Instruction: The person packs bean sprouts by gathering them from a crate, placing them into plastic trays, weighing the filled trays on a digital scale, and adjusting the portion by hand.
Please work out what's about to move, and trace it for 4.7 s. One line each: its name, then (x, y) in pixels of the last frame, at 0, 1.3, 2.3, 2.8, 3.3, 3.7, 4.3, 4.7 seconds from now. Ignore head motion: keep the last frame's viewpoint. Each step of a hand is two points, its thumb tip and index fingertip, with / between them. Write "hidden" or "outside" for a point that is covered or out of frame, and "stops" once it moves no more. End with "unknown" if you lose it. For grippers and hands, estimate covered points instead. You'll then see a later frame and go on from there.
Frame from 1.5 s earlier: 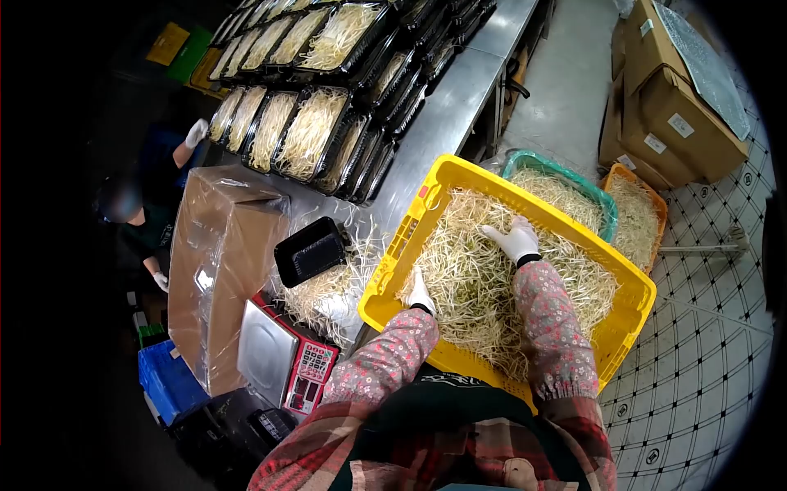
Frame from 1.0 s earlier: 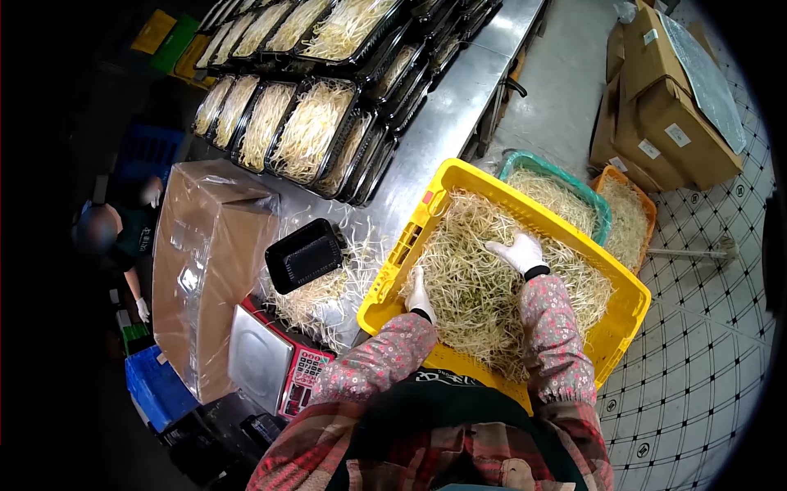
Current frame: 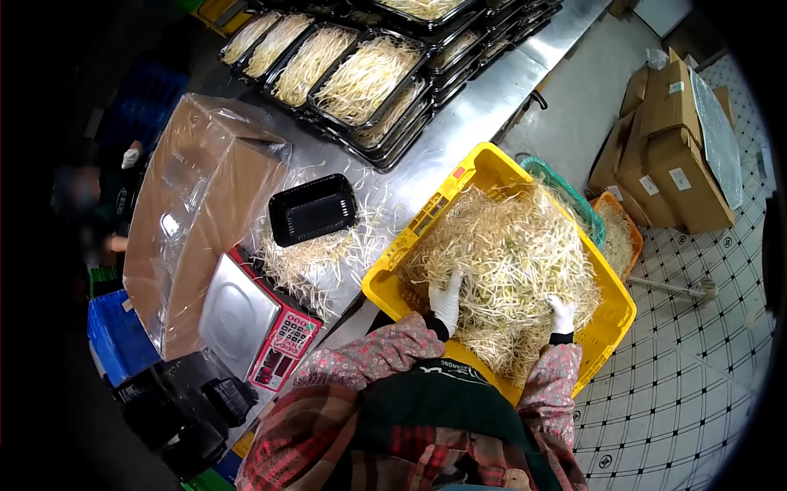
large clump of bean sprouts: (510, 264) (552, 326) (544, 317) (565, 317) (565, 337) (563, 329) (558, 322) (555, 324)
left hand: (458, 269)/(447, 264) (495, 271)/(514, 279) (490, 278)/(508, 287) (540, 259)/(549, 270) (467, 266)/(468, 259) (546, 287)/(528, 255) (508, 299)/(514, 270) (499, 323)/(524, 297)
right hand: (548, 303)/(542, 294) (485, 359)/(522, 347) (574, 299)/(574, 301) (588, 310)/(619, 320) (602, 345)/(619, 339) (535, 335)/(574, 332) (534, 315)/(563, 294) (552, 318)/(575, 297)

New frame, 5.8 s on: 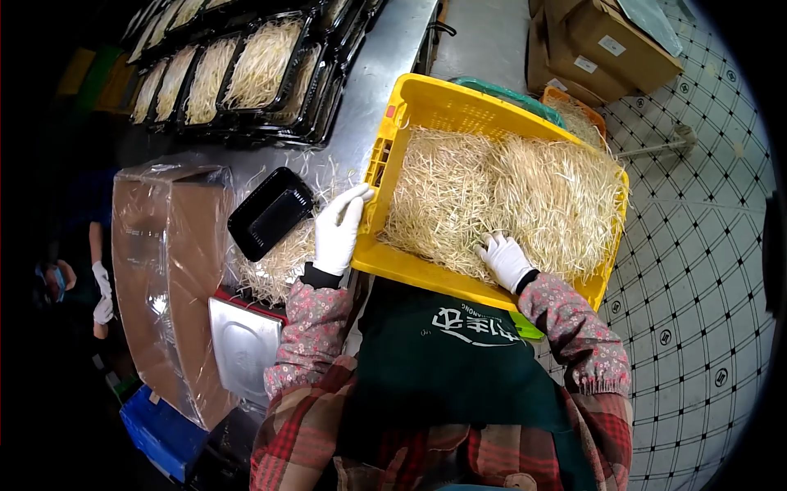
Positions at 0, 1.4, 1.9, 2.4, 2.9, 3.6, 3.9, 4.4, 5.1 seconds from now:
small tuft of greenish bean sprouts: hidden hidden hidden hidden hidden (457, 225) (479, 208) (536, 84) hidden
left hand: (362, 201)/(367, 188) (360, 235)/(365, 222) (364, 238)/(368, 225) (367, 235)/(371, 221) unknown
right hand: (489, 260)/(477, 244) (488, 227)/(488, 199) (474, 235)/(461, 209) (492, 221)/(483, 191) (481, 222)/(478, 198) (465, 233)/(445, 219) (481, 200)/(476, 179) (543, 92)/(556, 67) (489, 196)/(486, 167)

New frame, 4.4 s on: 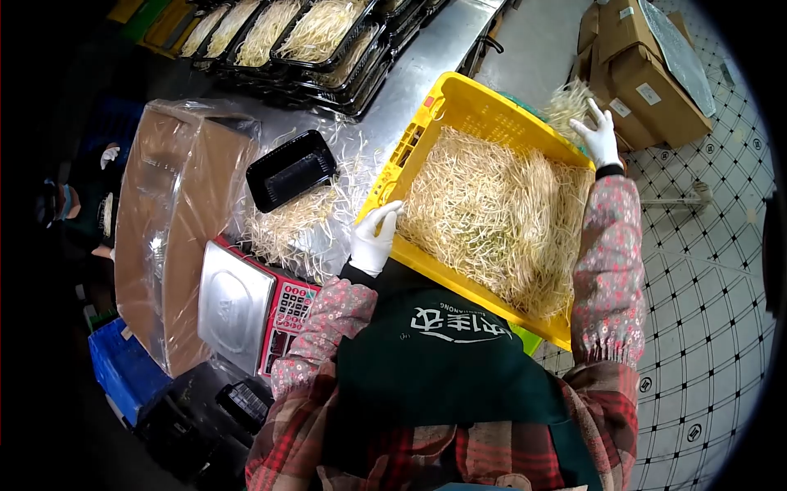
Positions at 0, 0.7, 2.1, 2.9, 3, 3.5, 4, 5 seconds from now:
left hand: (392, 214)/(396, 203) (384, 207)/(391, 198) (464, 198)/(457, 195) (426, 189)/(426, 189) (419, 187)/(420, 187) (444, 184)/(446, 189) (447, 184)/(466, 197) (454, 213)/(450, 181)
right hand: (574, 117)/(590, 96) (504, 204)/(506, 175) (471, 214)/(486, 199) (515, 233)/(540, 215) (516, 234)/(542, 218) (453, 218)/(491, 204) (461, 192)/(480, 182) (493, 211)/(490, 170)

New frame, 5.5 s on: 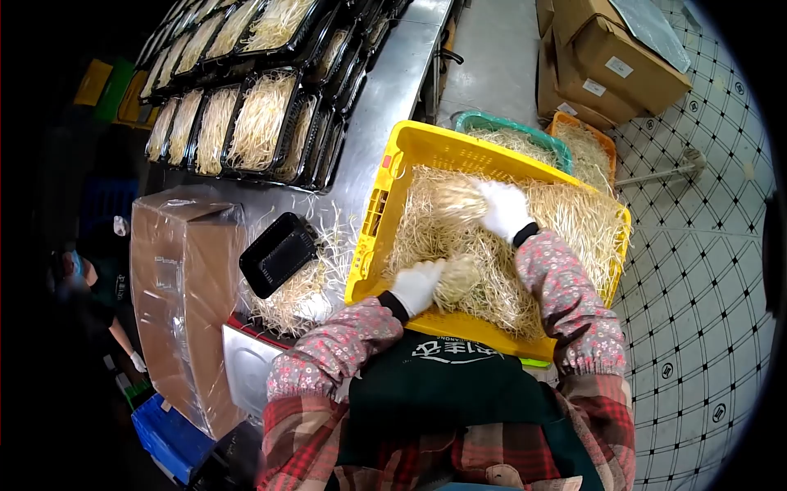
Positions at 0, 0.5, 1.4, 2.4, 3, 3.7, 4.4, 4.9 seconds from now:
black plastic tray: (278, 254) (278, 254) (278, 254) (278, 254) (278, 298) (237, 402) (228, 411) (233, 406)
handful of bean sprouts: hidden hidden hidden (453, 240) (434, 257) (234, 388) stops
left hand: (434, 287)/(438, 266) (449, 260)/(438, 207) (399, 266)/(402, 247) (250, 278)/(257, 277) (251, 303)/(243, 306) (242, 397)/(233, 392) (228, 409)/(214, 400) (239, 400)/(220, 394)
right hand: (482, 216)/(472, 183) (486, 249)/(472, 208) (464, 237)/(464, 199) (456, 283)/(454, 230) (456, 278)/(442, 223) (240, 392)/(225, 391) (211, 388)/(190, 370) (249, 380)/(223, 374)

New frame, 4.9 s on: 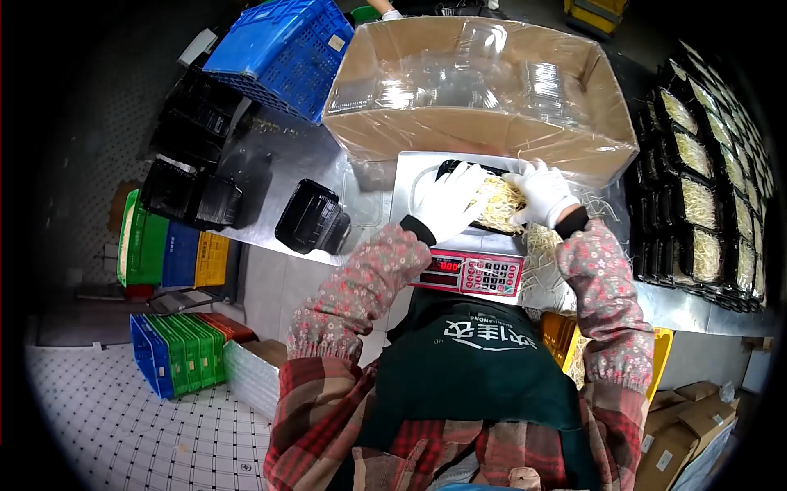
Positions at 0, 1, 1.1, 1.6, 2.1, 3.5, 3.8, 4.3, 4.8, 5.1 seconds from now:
clear plastic lid: hidden hidden hidden hidden hidden hidden (550, 86) (478, 137) (476, 188) (478, 188)
handful of bean sprouts: (492, 200) (495, 194) (494, 195) (497, 197) (496, 198) (482, 194) stops
left hand: (480, 202)/(480, 171) (484, 196)/(484, 168) (497, 204)/(499, 177) (486, 196)/(487, 169) (478, 184)/(487, 167) (491, 198)/(486, 166) (490, 189)/(484, 158) (406, 129)/(425, 118) (442, 200)/(440, 182) (437, 169)/(431, 172)
right hand: (515, 223)/(506, 178) (527, 218)/(537, 155) (518, 218)/(514, 163) (574, 208)/(578, 203) (564, 221)/(563, 217) (560, 120)/(562, 109) (557, 111)/(557, 107) (506, 131)/(502, 116) (524, 177)/(522, 162) (508, 160)/(511, 157)

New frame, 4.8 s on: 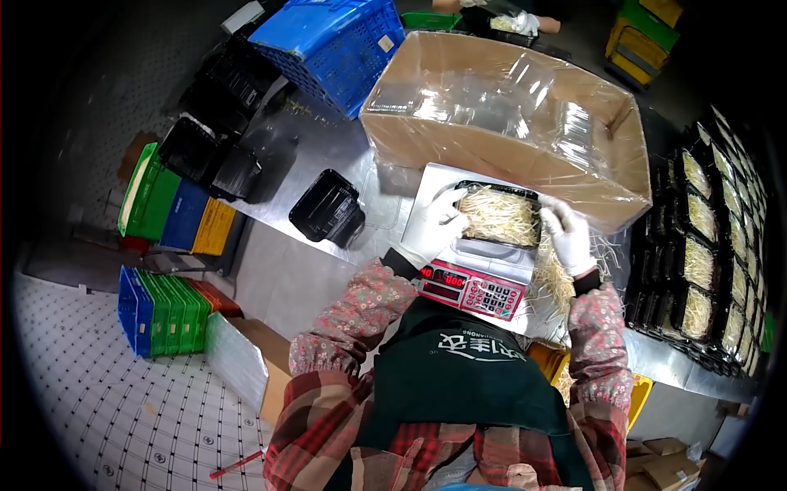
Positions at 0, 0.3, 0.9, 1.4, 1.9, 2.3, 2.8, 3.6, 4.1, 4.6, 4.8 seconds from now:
black plastic tray: (497, 215) (496, 213) (494, 219) (494, 221) (494, 217) (493, 214) (510, 241) (705, 171) hidden hidden hidden
black plastic tray: (323, 205) (323, 205) (323, 205) (323, 205) (323, 205) (323, 205) (323, 205) (323, 205) (323, 205) (426, 148) (588, 242)
clear plastic lid: (498, 212) (497, 212) (496, 218) (496, 220) (498, 215) (500, 211) (520, 240) (708, 169) hidden hidden hidden
handful of bean sprouts: (497, 216) (495, 215) (493, 221) (492, 223) (492, 218) (485, 216) (504, 241) (703, 171) hidden hidden hidden
left hand: (464, 217)/(465, 199) (462, 186)/(456, 188) (462, 193)/(463, 192) (461, 194)/(464, 192) (460, 234)/(454, 230) (479, 232)/(492, 246) (482, 236)/(484, 253) (397, 220)/(398, 220) (337, 221)/(332, 221) (426, 177)/(417, 186) (570, 260)/(574, 253)
right hand: (544, 211)/(545, 197) (530, 192)/(533, 189) (525, 196)/(531, 205) (526, 197)/(528, 202) (533, 241)/(538, 241) (496, 191)/(510, 179) (540, 224)/(537, 222) (717, 178)/(713, 191) (628, 219)/(624, 219) (467, 286)/(470, 286) (513, 318)/(505, 325)

